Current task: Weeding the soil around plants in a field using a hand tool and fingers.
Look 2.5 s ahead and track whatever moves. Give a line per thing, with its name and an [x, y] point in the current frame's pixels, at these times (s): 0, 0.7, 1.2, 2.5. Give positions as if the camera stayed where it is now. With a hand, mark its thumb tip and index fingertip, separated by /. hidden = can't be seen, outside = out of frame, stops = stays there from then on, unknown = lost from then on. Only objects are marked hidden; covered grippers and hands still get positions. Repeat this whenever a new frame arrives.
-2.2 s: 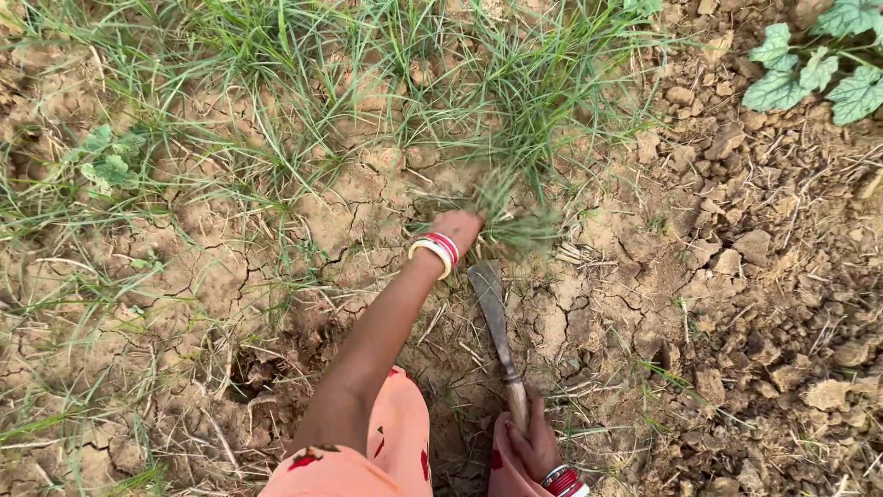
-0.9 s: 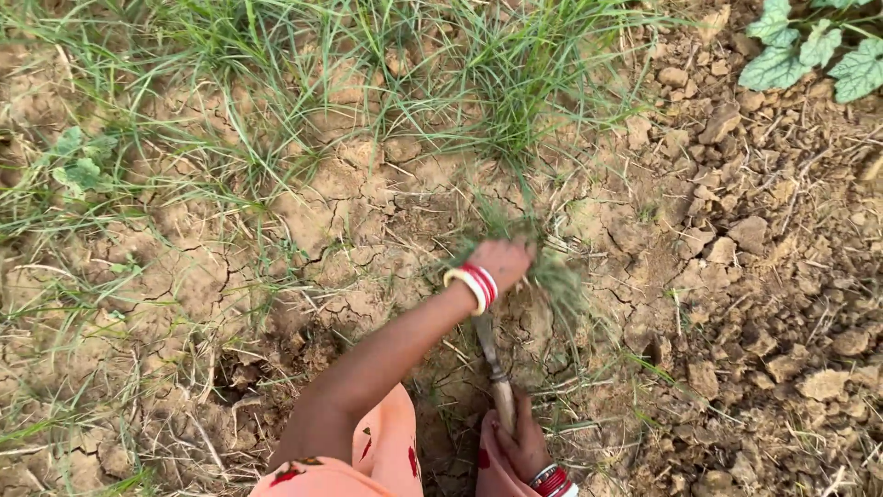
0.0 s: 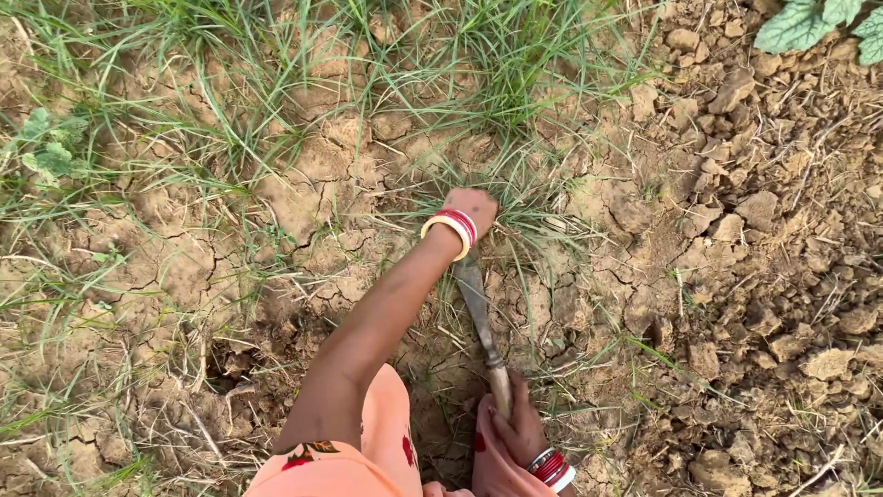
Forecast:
metal hand hoe with wooden handle: [487, 338] [492, 347] [482, 327] [470, 275]
bunch of long grass weeds: [508, 210] [523, 246] [406, 223] [310, 241]
left hand: [483, 209]/[481, 212] [499, 262]/[496, 257] [392, 236]/[391, 223] [304, 251]/[316, 239]
right hand: [494, 409]/[508, 370] [493, 406]/[508, 364] [492, 406]/[507, 366] [485, 355]/[501, 319]

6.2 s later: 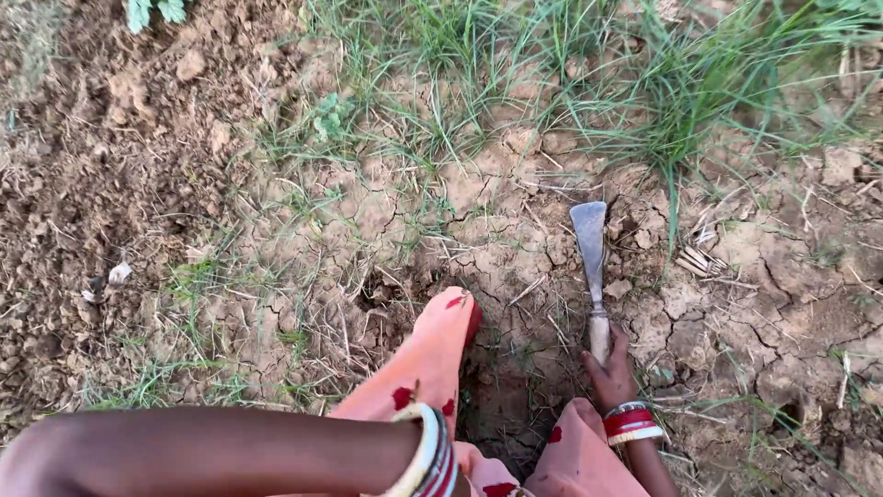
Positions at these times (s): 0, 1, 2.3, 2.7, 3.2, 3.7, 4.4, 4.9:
metal hand hoe with wooden handle: [595, 283] [451, 264] [509, 236] [502, 210] [510, 202] [514, 220] stops
handful of thin grass weeds: hidden [411, 262] [416, 228] [413, 233] [387, 226] [413, 248] [445, 156] [434, 172]
right hand: [585, 356]/[610, 327] [487, 293]/[479, 270] [543, 290]/[542, 259] [534, 247]/[531, 220] [556, 236]/[540, 208] [554, 265]/[545, 230] [559, 265]/[553, 227] [559, 268]/[555, 232]

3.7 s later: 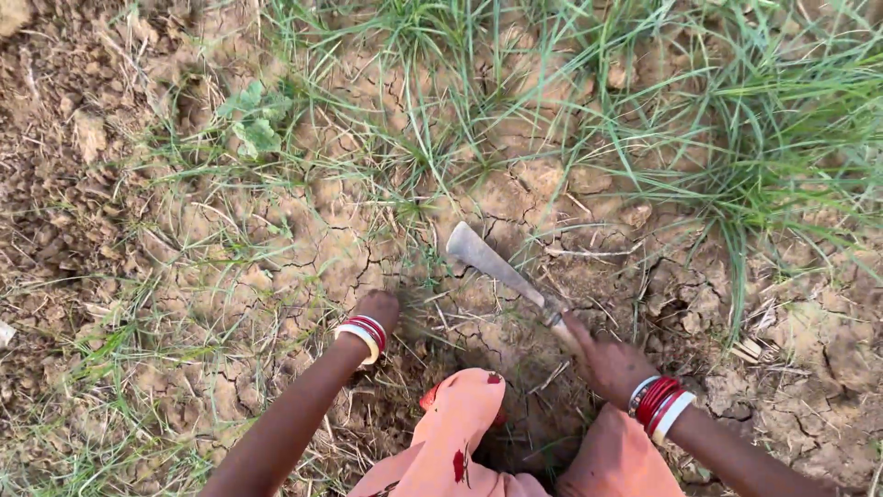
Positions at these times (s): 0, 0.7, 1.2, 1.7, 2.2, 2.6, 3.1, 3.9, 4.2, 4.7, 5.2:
metal hand hoe with wooden handle: [527, 291] [531, 288] [526, 287] [525, 292] [518, 297] [525, 298] [566, 343] [607, 340] [588, 305] [522, 274] [549, 322]
handful of thin grass weeds: [392, 289] [429, 188] [412, 197] [405, 216] [390, 266] [416, 278] [408, 286] [409, 247] [417, 245] [472, 158] [485, 187]
left hand: [390, 309]/[388, 309] [420, 205]/[424, 190] [410, 214]/[406, 219] [412, 227]/[410, 225] [396, 279]/[397, 280] [428, 284]/[425, 290] [410, 292]/[412, 295] [413, 247]/[407, 258] [422, 242]/[423, 250] [451, 165]/[451, 151] [476, 202]/[471, 203]
right hand: [582, 362]/[568, 310] [586, 359]/[578, 306] [586, 363]/[579, 311] [583, 358]/[576, 315] [582, 365]/[573, 319] [579, 373]/[575, 326] [622, 422]/[622, 371] [662, 436]/[656, 370] [646, 395]/[625, 325] [564, 351]/[556, 300] [596, 403]/[586, 346]

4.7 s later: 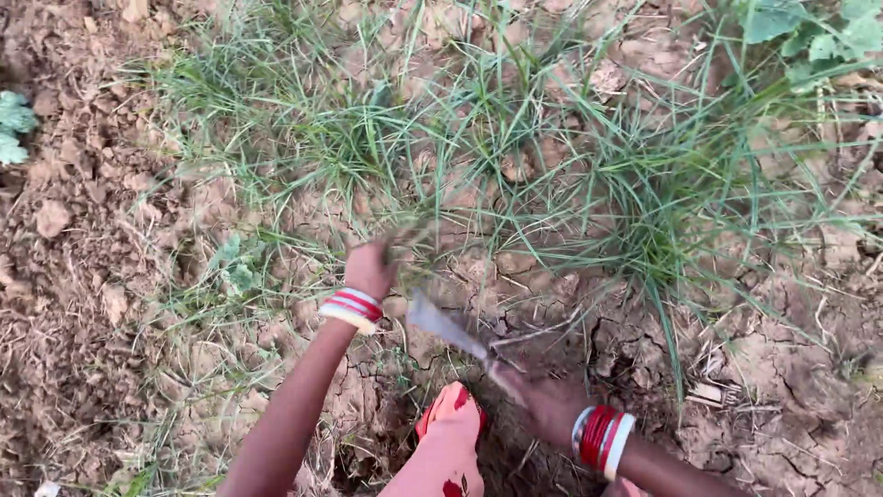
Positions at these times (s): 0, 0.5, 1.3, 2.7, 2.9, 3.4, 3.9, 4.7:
metal hand hoe with wooden handle: [466, 342] [504, 383] [496, 387] [502, 344] [500, 341] [506, 332] [509, 324] [520, 325]
handful of thin grass weeds: [410, 248] [440, 265] [500, 350] [381, 240] [386, 245] [382, 256] [463, 356] [371, 266]
left hand: [392, 258]/[391, 246] [434, 280]/[431, 281] [492, 366]/[495, 363] [381, 258]/[376, 254] [386, 263]/[381, 258] [381, 272]/[378, 271] [441, 369]/[445, 360] [356, 277]/[354, 276]
right hand: [516, 409]/[502, 361] [562, 457]/[542, 400] [542, 449]/[521, 396] [569, 409]/[551, 360] [558, 401]/[552, 357] [558, 401]/[559, 365] [562, 390]/[563, 363] [571, 393]/[575, 358]

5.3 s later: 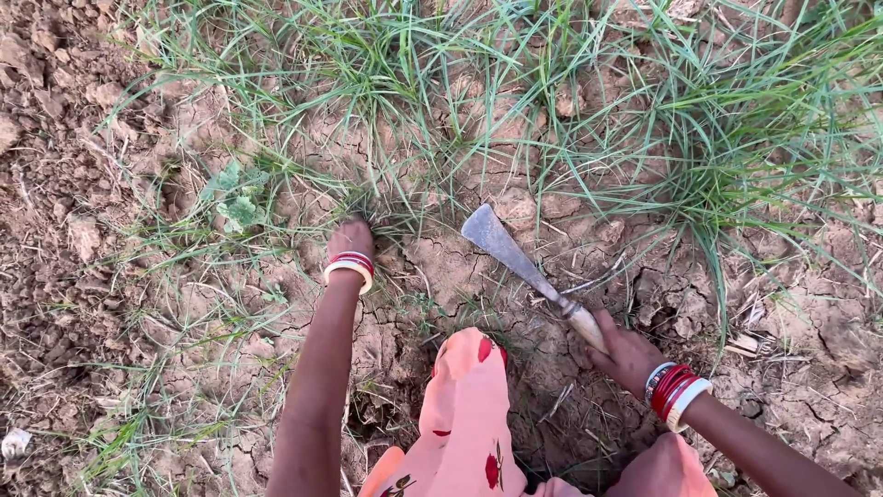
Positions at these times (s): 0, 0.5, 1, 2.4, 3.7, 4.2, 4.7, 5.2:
metal hand hoe with wooden handle: [539, 283] [543, 280] [546, 284] [617, 354] [793, 368] [769, 350] [761, 341] [759, 344]
handful of thin grass weeds: [370, 217] [384, 236] [378, 183] [462, 202] [682, 217] [718, 230] [653, 153] [734, 203]
left hand: [357, 229]/[357, 230] [377, 249]/[376, 240] [372, 197]/[371, 176] [456, 232]/[453, 208] [649, 230]/[649, 196] [682, 239]/[694, 222] [651, 178]/[645, 159] [699, 216]/[729, 167]
right hand: [589, 352]/[594, 319] [595, 349]/[600, 320] [599, 352]/[604, 319] [677, 450]/[669, 377] [780, 460]/[808, 411] [763, 441]/[790, 393] [753, 437]/[783, 394] [754, 439]/[780, 394]

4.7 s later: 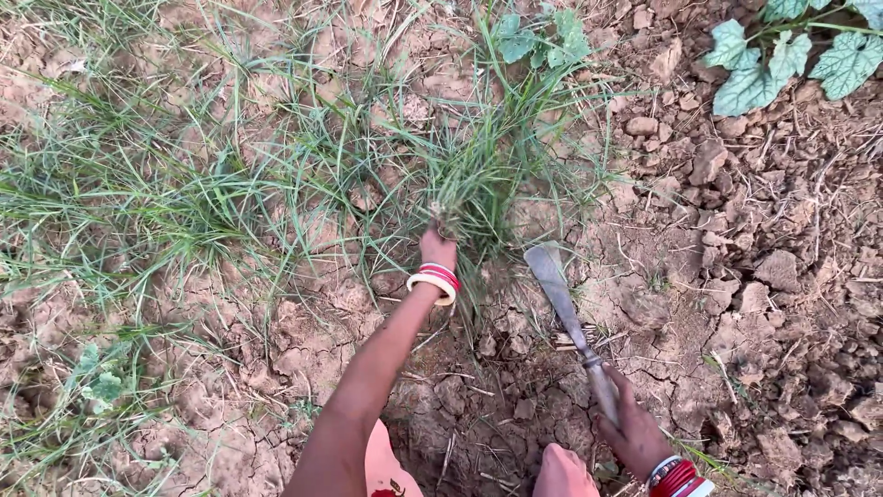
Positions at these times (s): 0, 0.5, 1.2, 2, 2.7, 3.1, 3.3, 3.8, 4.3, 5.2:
metal hand hoe with wooden handle: [575, 331] [576, 334] [569, 335] [570, 340] [574, 349] [496, 314] [492, 314] [517, 348] [502, 348] [570, 274]
handful of thin grass weeds: [447, 214] [506, 234] [473, 202] [479, 215] [419, 238] [378, 237] [398, 236] [413, 229] [464, 212] [497, 237]
left hand: [453, 233]/[445, 220] [489, 252]/[489, 210] [475, 221]/[469, 209] [477, 225]/[473, 223] [426, 263]/[412, 248] [388, 252]/[382, 253] [404, 256]/[396, 248] [428, 262]/[406, 260] [458, 243]/[450, 228] [474, 250]/[474, 244]
right hand: [598, 417]/[607, 369] [601, 418]/[606, 369] [592, 420]/[604, 374] [594, 417]/[604, 371] [618, 440]/[621, 380] [529, 351]/[525, 331] [519, 366]/[520, 326] [555, 400]/[552, 363] [535, 418]/[533, 368] [587, 345]/[602, 310]

